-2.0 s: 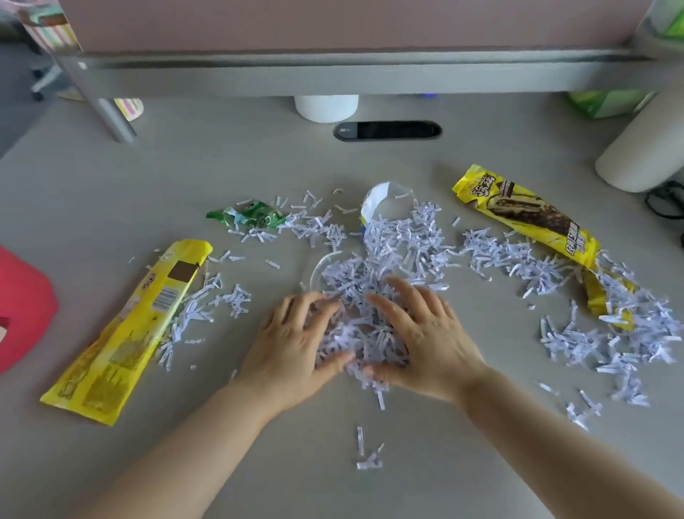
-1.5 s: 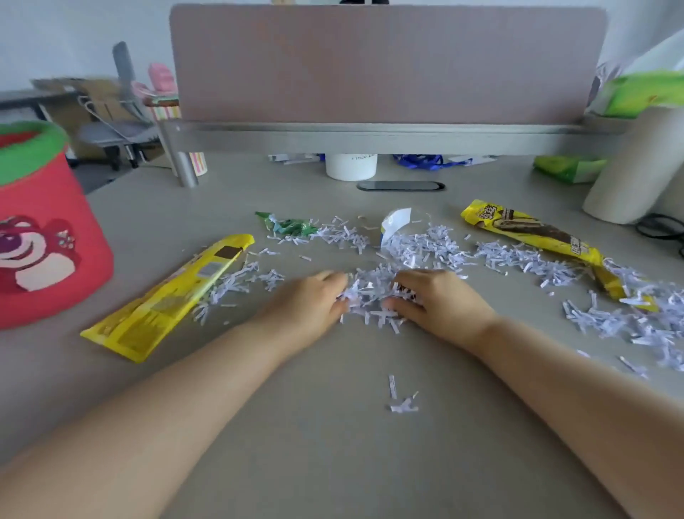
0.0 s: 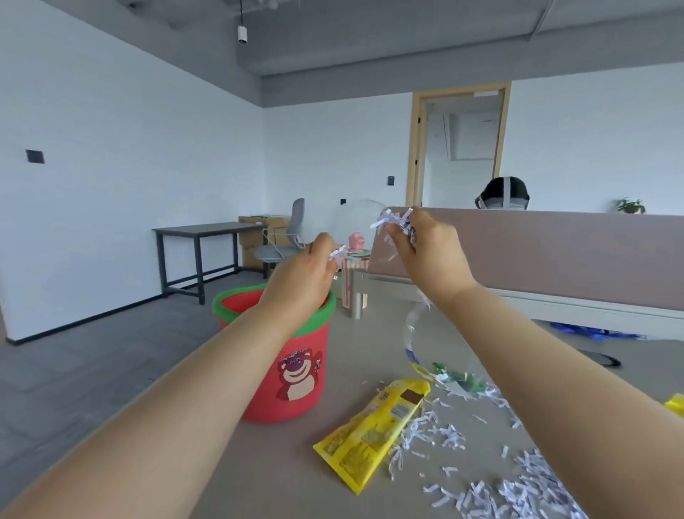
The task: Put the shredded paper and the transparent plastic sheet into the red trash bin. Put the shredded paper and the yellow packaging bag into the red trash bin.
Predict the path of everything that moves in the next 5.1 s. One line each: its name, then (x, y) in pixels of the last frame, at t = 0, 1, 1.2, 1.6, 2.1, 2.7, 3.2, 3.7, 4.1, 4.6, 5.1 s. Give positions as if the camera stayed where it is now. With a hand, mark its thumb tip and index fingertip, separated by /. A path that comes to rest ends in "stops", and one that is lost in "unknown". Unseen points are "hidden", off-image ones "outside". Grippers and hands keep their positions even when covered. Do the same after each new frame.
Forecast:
transparent plastic sheet: (411, 334) (290, 310) (282, 311) hidden hidden hidden hidden hidden hidden hidden hidden
yellow packaging bag: (374, 430) (374, 430) (374, 430) (374, 430) (374, 430) (374, 430) (374, 430) (374, 430) (374, 430) (418, 420) (538, 467)
bunch of shredded paper: (395, 223) (285, 272) (273, 272) hidden hidden hidden hidden hidden hidden hidden hidden
bunch of shredded paper: (337, 253) (264, 251) (258, 239) (262, 238) hidden hidden hidden hidden hidden hidden hidden
left hand: (335, 253)/(324, 250) (263, 252)/(254, 253) (260, 237)/(253, 241) (267, 236)/(260, 245) (289, 306)/(286, 306) (274, 276)/(288, 285) (220, 290)/(221, 286) (220, 418)/(214, 394) (316, 473)/(304, 422) (419, 464)/(388, 404) outside/(497, 421)
right hand: (392, 222)/(405, 232) (275, 276)/(290, 283) (258, 280)/(280, 287) (281, 286)/(270, 267) (319, 277)/(306, 267) (309, 285)/(300, 283) (302, 291)/(289, 285) (299, 329)/(291, 317) (360, 368)/(352, 353) (443, 408)/(440, 388) outside/(610, 451)

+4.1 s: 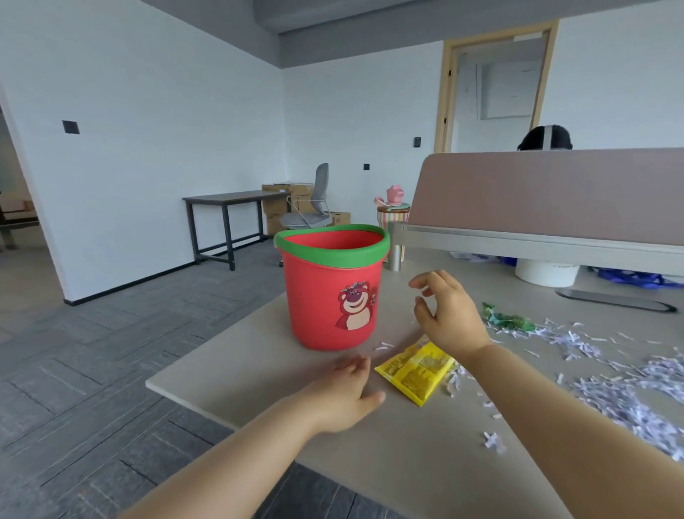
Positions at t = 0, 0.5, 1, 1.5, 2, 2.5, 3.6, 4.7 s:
yellow packaging bag: (420, 368) (468, 352) (590, 384) (611, 376) (629, 373) (613, 362) (462, 199) (342, 168)
bunch of shredded paper: (625, 407) (625, 407) (625, 407) outside outside (636, 347) (374, 169) hidden
left hand: (382, 390)/(365, 350) (478, 387)/(442, 338) (601, 444)/(558, 348) (627, 441)/(603, 354) (647, 414)/(620, 370) (576, 368)/(544, 364) (377, 169)/(365, 191) (344, 196)/(321, 225)
right hand: (421, 299)/(412, 285) (503, 337)/(498, 320) outside/(681, 373) (655, 433)/(682, 346) (641, 398)/(624, 353) (659, 375)/(675, 381) (469, 204)/(475, 207) (340, 176)/(357, 192)

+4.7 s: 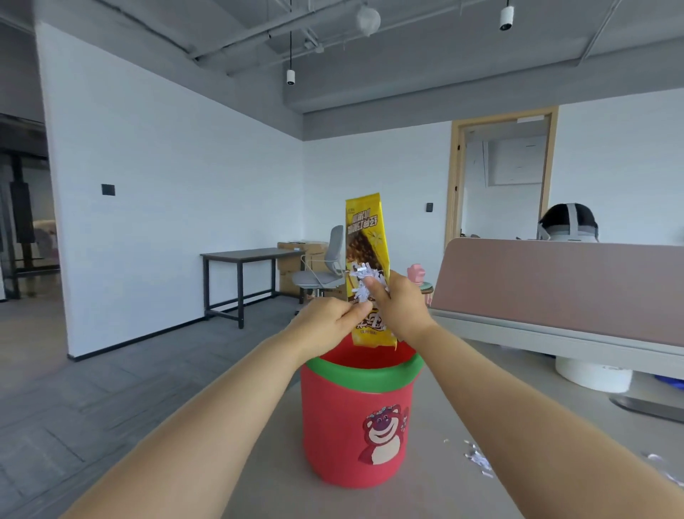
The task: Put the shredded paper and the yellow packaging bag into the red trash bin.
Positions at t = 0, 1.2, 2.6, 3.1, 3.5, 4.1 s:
yellow packaging bag: (369, 268) (338, 351) hidden hidden hidden hidden
left hand: (371, 301)/(344, 335) (323, 339)/(337, 334) outside/(578, 510) outside outside outside
right hand: (366, 276)/(385, 296) (350, 321)/(365, 330) outside outside outside outside

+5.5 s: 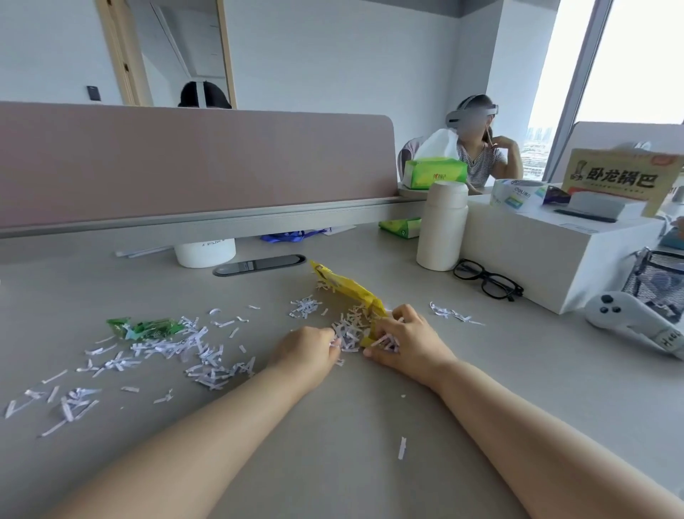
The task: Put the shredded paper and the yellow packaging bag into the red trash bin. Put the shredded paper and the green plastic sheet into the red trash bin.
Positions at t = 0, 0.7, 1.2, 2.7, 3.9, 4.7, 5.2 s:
torn yellow wrapper strip: (372, 332) (308, 333) outside hidden hidden hidden hidden
bunch of shredded paper: (353, 330) (244, 365) hidden hidden hidden hidden hidden
bunch of shredded paper: hidden hidden hidden hidden (59, 414) (59, 414) (93, 367)
left hand: (336, 334)/(324, 342) (258, 347)/(238, 372) outside unknown
right hand: (364, 354)/(374, 337) (312, 350)/(319, 355) outside outside outside (150, 406)/(186, 342) (151, 388)/(181, 310)

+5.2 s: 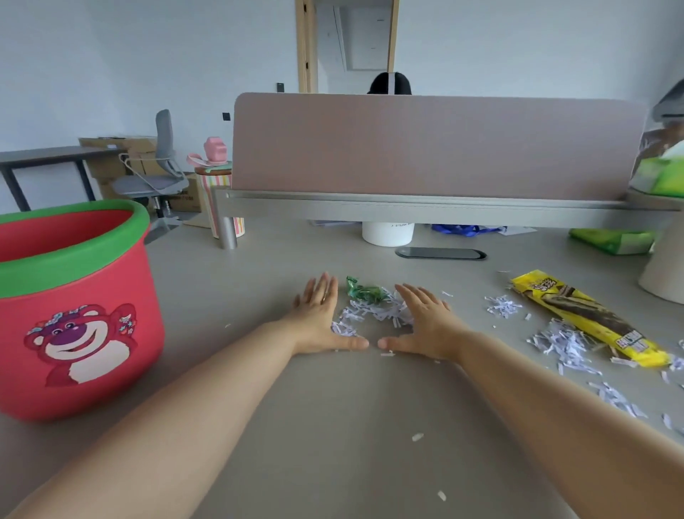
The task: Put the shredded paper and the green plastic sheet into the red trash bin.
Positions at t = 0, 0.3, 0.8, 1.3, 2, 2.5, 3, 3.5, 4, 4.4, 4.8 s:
green plastic wrapper: (366, 291) (365, 292) (384, 305) (403, 307) (377, 238) (132, 119) (49, 121) (45, 117) outside (40, 241) (41, 245)
bunch of shredded paper: (372, 312) (364, 296) (358, 305) (371, 314) hidden hidden outside hidden hidden hidden hidden
left hand: (366, 342)/(335, 273) (368, 323)/(342, 260) (365, 318)/(352, 284) (375, 315)/(360, 320) (279, 185)/(248, 231) (83, 196)/(49, 234) (34, 211)/(8, 227) (13, 243)/(41, 215) outside outside outside
right hand: (377, 342)/(395, 281) (362, 323)/(369, 258) (378, 314)/(379, 301) (401, 320)/(429, 322) (351, 232)/(373, 261) (99, 112)/(152, 156) (1, 112)/(63, 154) outside/(64, 154) outside/(9, 187) outside/(9, 228) outside/(11, 238)

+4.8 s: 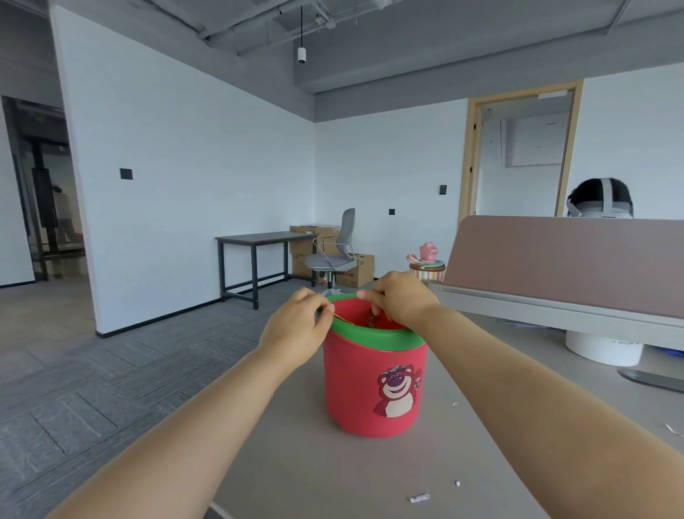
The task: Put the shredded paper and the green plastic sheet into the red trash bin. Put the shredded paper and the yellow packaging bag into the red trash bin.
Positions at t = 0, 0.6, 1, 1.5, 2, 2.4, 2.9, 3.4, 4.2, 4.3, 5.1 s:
left hand: (331, 302)/(332, 305) (348, 367)/(341, 355) (457, 501)/(424, 438) (523, 444)/(467, 391) outside/(632, 443) outside outside outside outside outside outside
right hand: (356, 290)/(379, 313) (403, 303)/(390, 296) (500, 403)/(481, 388) outside outside outside outside outside outside outside outside

